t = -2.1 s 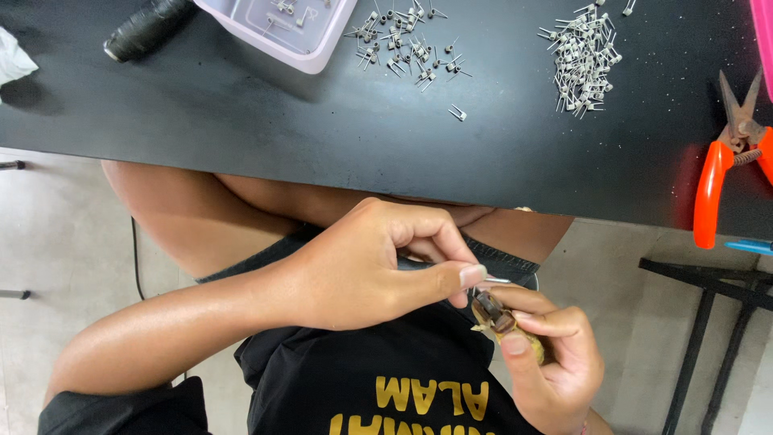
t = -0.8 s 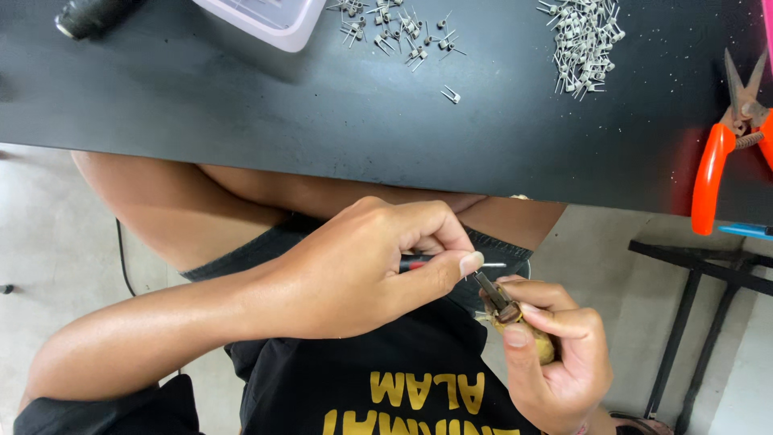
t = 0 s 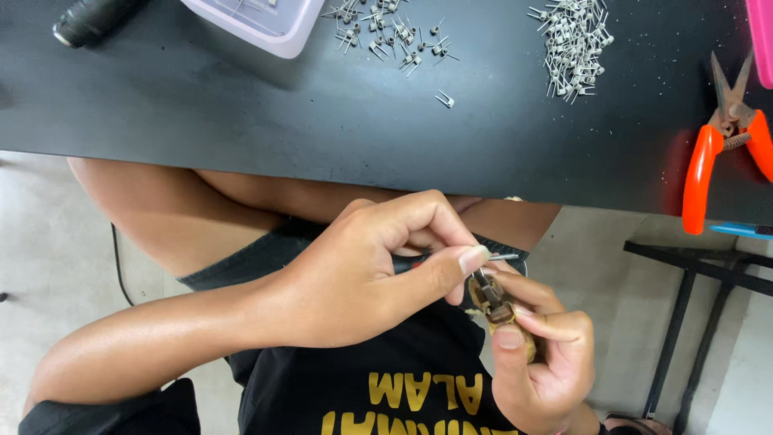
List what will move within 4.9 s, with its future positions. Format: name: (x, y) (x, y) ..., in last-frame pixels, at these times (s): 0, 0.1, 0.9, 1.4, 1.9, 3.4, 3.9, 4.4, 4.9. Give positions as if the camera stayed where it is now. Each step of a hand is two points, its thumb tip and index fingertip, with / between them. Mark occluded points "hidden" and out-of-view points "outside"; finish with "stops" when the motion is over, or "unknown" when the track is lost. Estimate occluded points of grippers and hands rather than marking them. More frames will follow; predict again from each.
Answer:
pliers with yellowish tape-wrapped handles: (501, 314) (497, 316) (503, 315) (515, 317) (527, 412) (543, 395) (546, 368) (546, 372) (538, 359)
small red and black screwdriver: (425, 260) (424, 265) (429, 271) (415, 295) (457, 331) (462, 317) (462, 309) (458, 313) (453, 303)
small two-legged wire coil: (482, 263) (483, 267) (484, 271) hidden hidden (490, 370) (487, 359) (482, 365) (477, 357)
left hand: (478, 261)/(468, 268) (483, 265)/(474, 273) (481, 271)/(473, 279) (456, 315)/(483, 284) (481, 389)/(496, 338) (493, 364)/(506, 368) (495, 365)/(514, 351) (490, 356)/(490, 347) (485, 349)/(487, 343)
right hand: (508, 332)/(522, 324) (508, 334)/(523, 324) (513, 331)/(526, 319) (530, 335)/(538, 322) (492, 418)/outside (481, 363)/(530, 378) (492, 356)/(525, 351) (492, 365)/(524, 351) (488, 355)/(520, 342)

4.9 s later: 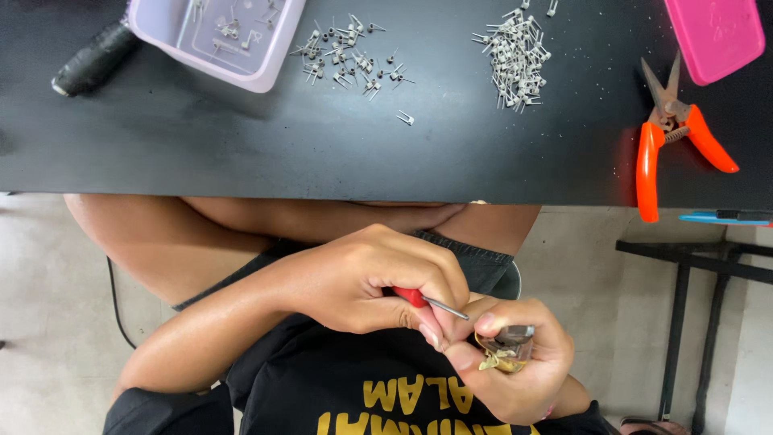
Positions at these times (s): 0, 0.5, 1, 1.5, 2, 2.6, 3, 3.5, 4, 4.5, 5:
pliers with yellowish tape-wrapped handles: (507, 348) (511, 303) (465, 284) stops
small red and black screwdriver: (412, 295) (388, 299) (402, 285) (450, 205) (508, 153) (509, 155) (512, 156) (521, 143) (459, 166) (427, 168) (419, 288)
orange-handled snips: (670, 120) (670, 120) (670, 120) (705, 109) (552, 204) (546, 213) (547, 216) (578, 206) (658, 137) (663, 126) (663, 126)
small two-legged wire coil: (443, 346) (440, 313) (464, 285) (512, 207) (564, 147) (566, 153) (568, 156) (580, 140) (515, 146) (462, 152) (464, 150)
left hand: (438, 331)/(446, 329) (438, 320)/(443, 304) (458, 294)/(461, 281) (513, 204)/(509, 217) (559, 137)/(567, 144) (556, 137)/(565, 150) (559, 141)/(565, 156) (577, 130)/(580, 140) (466, 165)/(485, 161) (449, 142)/(459, 111) (455, 293)/(468, 312)
right hand: (460, 347)/(485, 331) (469, 298)/(496, 285) (580, 234)/(579, 227) (681, 136)/(751, 89) (561, 249)/(584, 183) (555, 258)/(575, 194) (558, 260)/(577, 198) (591, 244)/(616, 181) (634, 149)/(699, 98) (530, 154)/(524, 134) (491, 153)/(475, 137)

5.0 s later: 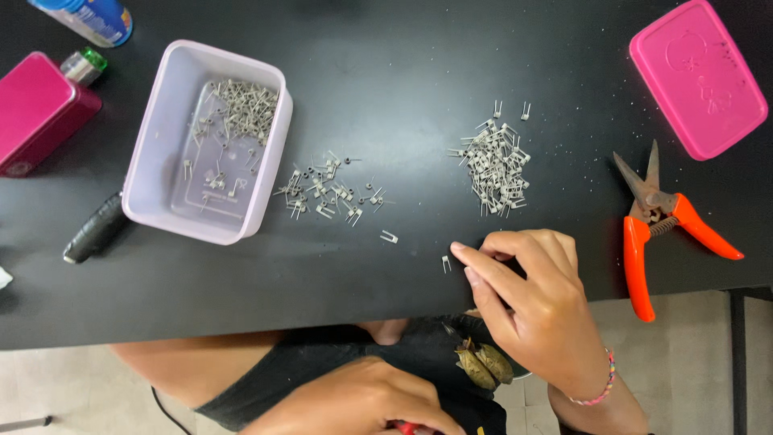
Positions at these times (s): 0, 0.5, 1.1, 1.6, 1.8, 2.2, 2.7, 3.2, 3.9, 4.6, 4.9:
small red and black screwdriver: (408, 427) (424, 389) (423, 378) (418, 391) (416, 394) (405, 406) (400, 423) (397, 414) (392, 419) (385, 426) (385, 422)
small two-legged wire coil: (446, 262) (446, 262) (446, 265) (487, 302) (487, 321) (532, 239) (577, 158) (577, 158) hidden hidden hidden
left hand: outside (451, 398)/(466, 397) (447, 391)/(460, 385) (445, 401)/(451, 399) (441, 406)/(449, 406) (429, 412)/(438, 413) outside/(439, 425) (424, 432)/(436, 417) outside/(430, 421) outside/(423, 429) outside/(421, 425)
right hand: (474, 264)/(456, 251) (474, 269)/(454, 250) (455, 269)/(439, 244) (501, 307)/(493, 303) (498, 331)/(496, 321) (522, 227)/(520, 251) (548, 216)/(520, 209) (599, 170)/(591, 136) (577, 194)/(562, 172) (402, 232)/(369, 218) (370, 262)/(367, 245)

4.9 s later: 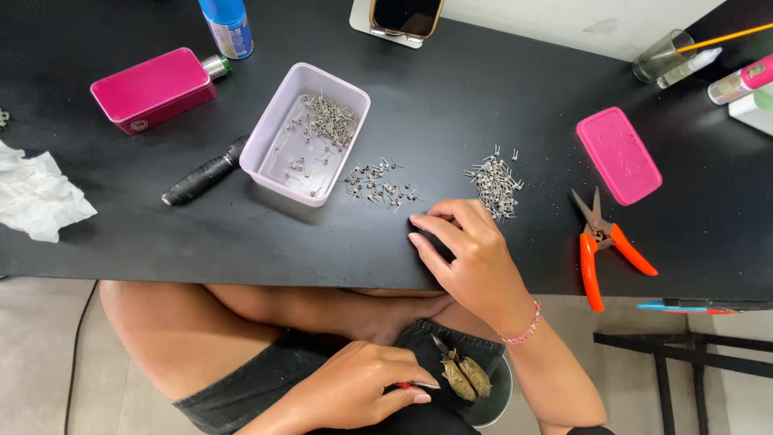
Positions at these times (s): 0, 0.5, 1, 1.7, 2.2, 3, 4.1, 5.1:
pliers with yellowish tape-wrapped handles: (460, 371) (460, 371) (460, 371) (460, 371) (460, 371) (460, 371) (460, 371) (486, 357)
small red and black screwdriver: (403, 384) (407, 385) (400, 385) (407, 381) (422, 329) (425, 352) (438, 350) (429, 317)
small two-legged wire coil: hidden hidden (423, 210) (440, 242) (471, 312) (466, 342) (460, 354) (449, 314)
left hand: (427, 398)/(433, 388) (430, 398)/(435, 388) (423, 396)/(431, 388) (432, 393)/(438, 384) (456, 330)/(456, 317) (458, 338)/(465, 337) (452, 353)/(448, 346) (446, 311)/(449, 318)
right hand: (415, 234)/(415, 219) (433, 213)/(423, 200) (447, 211)/(425, 206) (447, 242)/(445, 240) (476, 315)/(477, 307) (471, 347)/(460, 339) (472, 352)/(459, 346) (499, 368)/(501, 352)

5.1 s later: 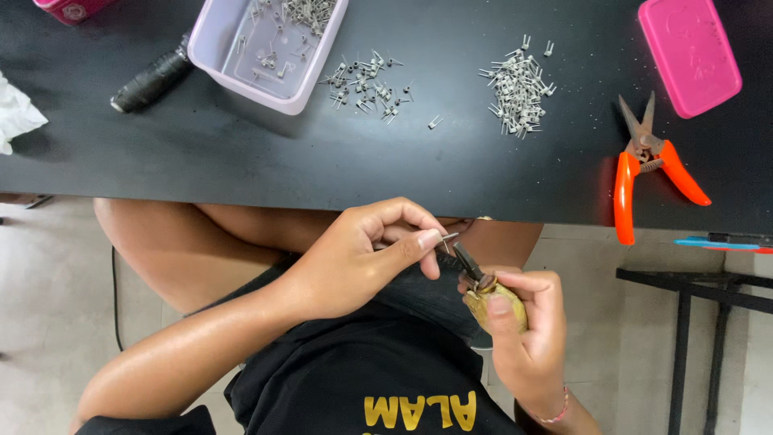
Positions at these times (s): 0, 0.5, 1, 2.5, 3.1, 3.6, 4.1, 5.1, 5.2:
pliers with yellowish tape-wrapped handles: (486, 288) (473, 285) (468, 287) (462, 293) (467, 290) (469, 289) (474, 293) stops
small red and black screwdriver: (417, 243) (413, 238) (402, 233) (417, 247) (416, 245) (419, 245) (420, 227) (401, 234) (399, 232)
small two-legged wire coil: (443, 240) (440, 234) (427, 227) (438, 241) (437, 240) (438, 240) (437, 226) (434, 234) (431, 233)
left hand: (436, 236)/(441, 244) (431, 232)/(434, 238) (430, 228)/(433, 224) (421, 243)/(434, 243) (421, 242)/(433, 239) (421, 240)/(435, 240) (423, 221)/(432, 211) (427, 234)/(431, 214) (416, 226)/(428, 219)
right hand: (497, 300)/(502, 283) (473, 293)/(486, 293) (466, 292)/(480, 290) (482, 295)/(487, 289) (478, 295)/(484, 289) (470, 299)/(483, 295) (470, 301)/(490, 300) (466, 306)/(487, 306) (466, 306)/(485, 305)

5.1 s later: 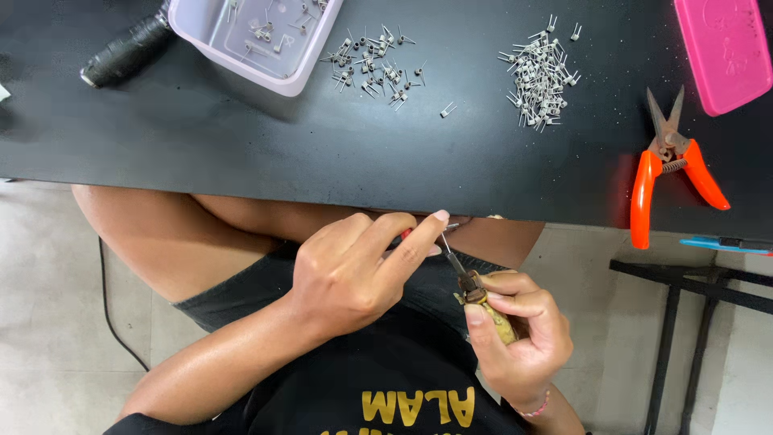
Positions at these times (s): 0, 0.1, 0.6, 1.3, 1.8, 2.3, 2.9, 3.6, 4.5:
pliers with yellowish tape-wrapped handles: (477, 297) (477, 297) (476, 299) (490, 306) (488, 293) (488, 298) (488, 291) (487, 291) (486, 299)
small red and black screwdriver: (408, 233) (405, 231) (411, 243) (420, 261) (429, 252) (426, 250) (441, 246) (443, 245) (444, 251)
small two-legged wire coil: (442, 232) (439, 231) (436, 238) (456, 259) (460, 248) (458, 249) (459, 244) (451, 242) (453, 248)
left hand: (437, 235)/(442, 213) (425, 225)/(438, 218) (419, 242)/(439, 233) (432, 266)/(456, 242) (446, 266)/(439, 222) (451, 262)/(454, 238) (442, 247)/(443, 217) (433, 235)/(458, 250) (432, 241)/(459, 256)
right hand: (471, 308)/(493, 308) (471, 309)/(492, 308) (471, 310)/(491, 306) (486, 319)/(507, 312) (487, 305)/(506, 302) (484, 311)/(504, 305) (485, 301)/(503, 298) (481, 300)/(502, 298) (479, 311)/(502, 305)

